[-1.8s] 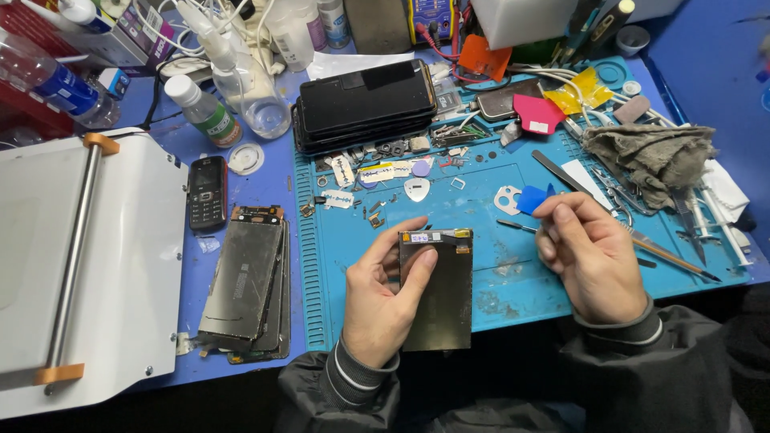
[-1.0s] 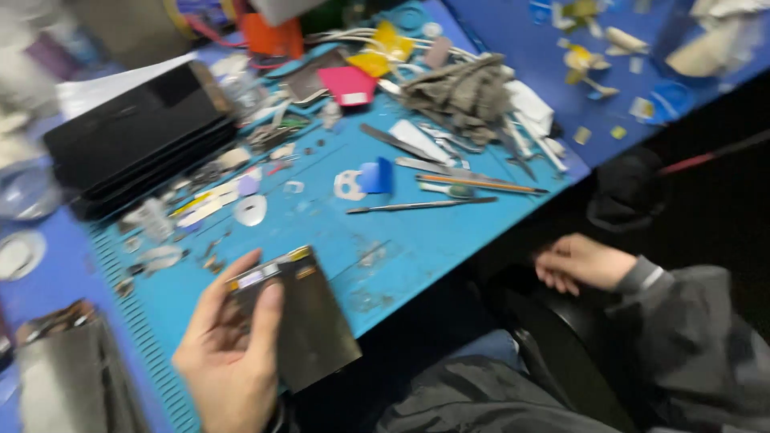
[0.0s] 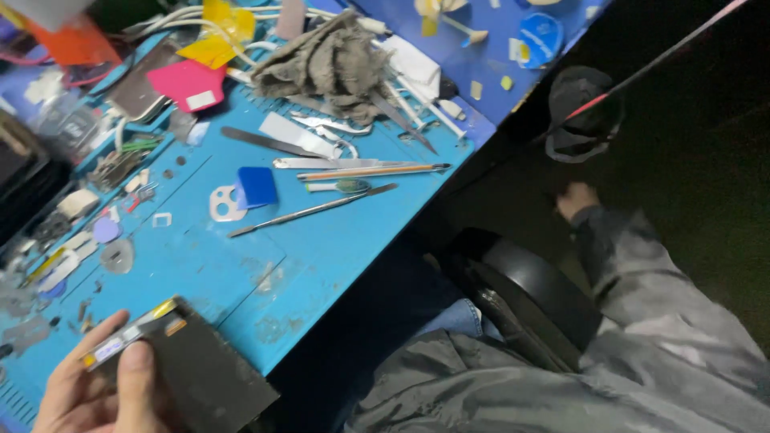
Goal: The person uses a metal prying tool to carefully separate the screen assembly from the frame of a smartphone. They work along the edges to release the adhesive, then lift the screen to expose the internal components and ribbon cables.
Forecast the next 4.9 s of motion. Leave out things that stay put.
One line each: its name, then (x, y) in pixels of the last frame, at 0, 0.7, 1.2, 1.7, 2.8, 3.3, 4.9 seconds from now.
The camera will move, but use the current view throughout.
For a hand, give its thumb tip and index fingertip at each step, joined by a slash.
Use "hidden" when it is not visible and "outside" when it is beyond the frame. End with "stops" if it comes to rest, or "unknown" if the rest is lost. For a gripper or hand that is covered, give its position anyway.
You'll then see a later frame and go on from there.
phone screen panel: (192, 373) (197, 417) (220, 393) (220, 396) (185, 421) (187, 416) (218, 391)
left hand: (139, 332)/(119, 312) (192, 383)/(183, 378) (189, 369)/(189, 360) (180, 377)/(182, 351) (166, 377)/(149, 346) (167, 370)/(150, 340) (194, 351)/(164, 331)
right hand: (565, 200)/(565, 195) (202, 307)/(188, 298) (207, 300)/(226, 305) (210, 301)/(231, 305) (372, 251)/(382, 262) (489, 189)/(532, 204) (563, 208)/(570, 193)

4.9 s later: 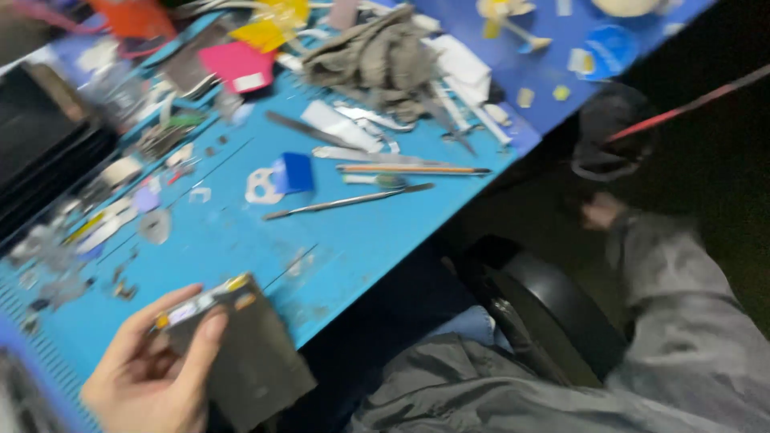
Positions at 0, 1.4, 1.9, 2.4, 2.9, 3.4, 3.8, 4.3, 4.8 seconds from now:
phone screen panel: (241, 355) (138, 320) (142, 327) (94, 351) (154, 295) (158, 294) (110, 391) outside outside
left hand: (221, 313)/(195, 291) (42, 349)/(28, 366) (36, 353)/outside (13, 366)/outside (127, 376)/(57, 329) (130, 378)/(71, 349) outside outside outside
right hand: (587, 218)/(596, 205) (239, 275)/(256, 281) (244, 285)/(272, 291) (243, 259)/(258, 274) (248, 258)/(261, 263) (258, 258)/(262, 252) (244, 356)/(226, 344) (302, 226)/(293, 213) (342, 137)/(344, 138)

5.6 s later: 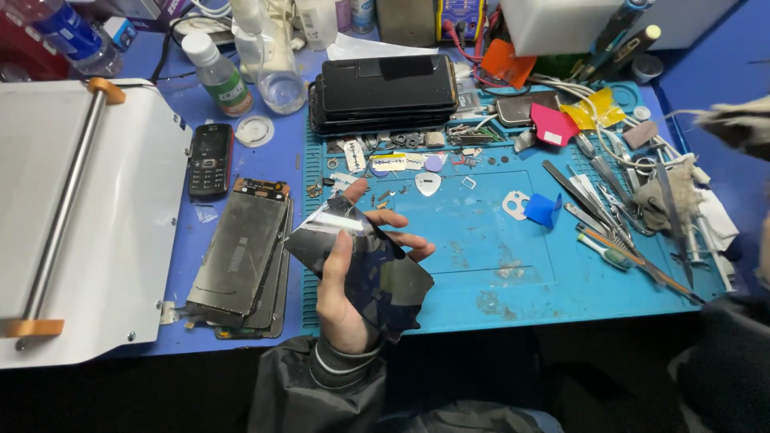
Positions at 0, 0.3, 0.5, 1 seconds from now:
gray cleaning rag: (649, 230) (649, 258) (512, 270) outside

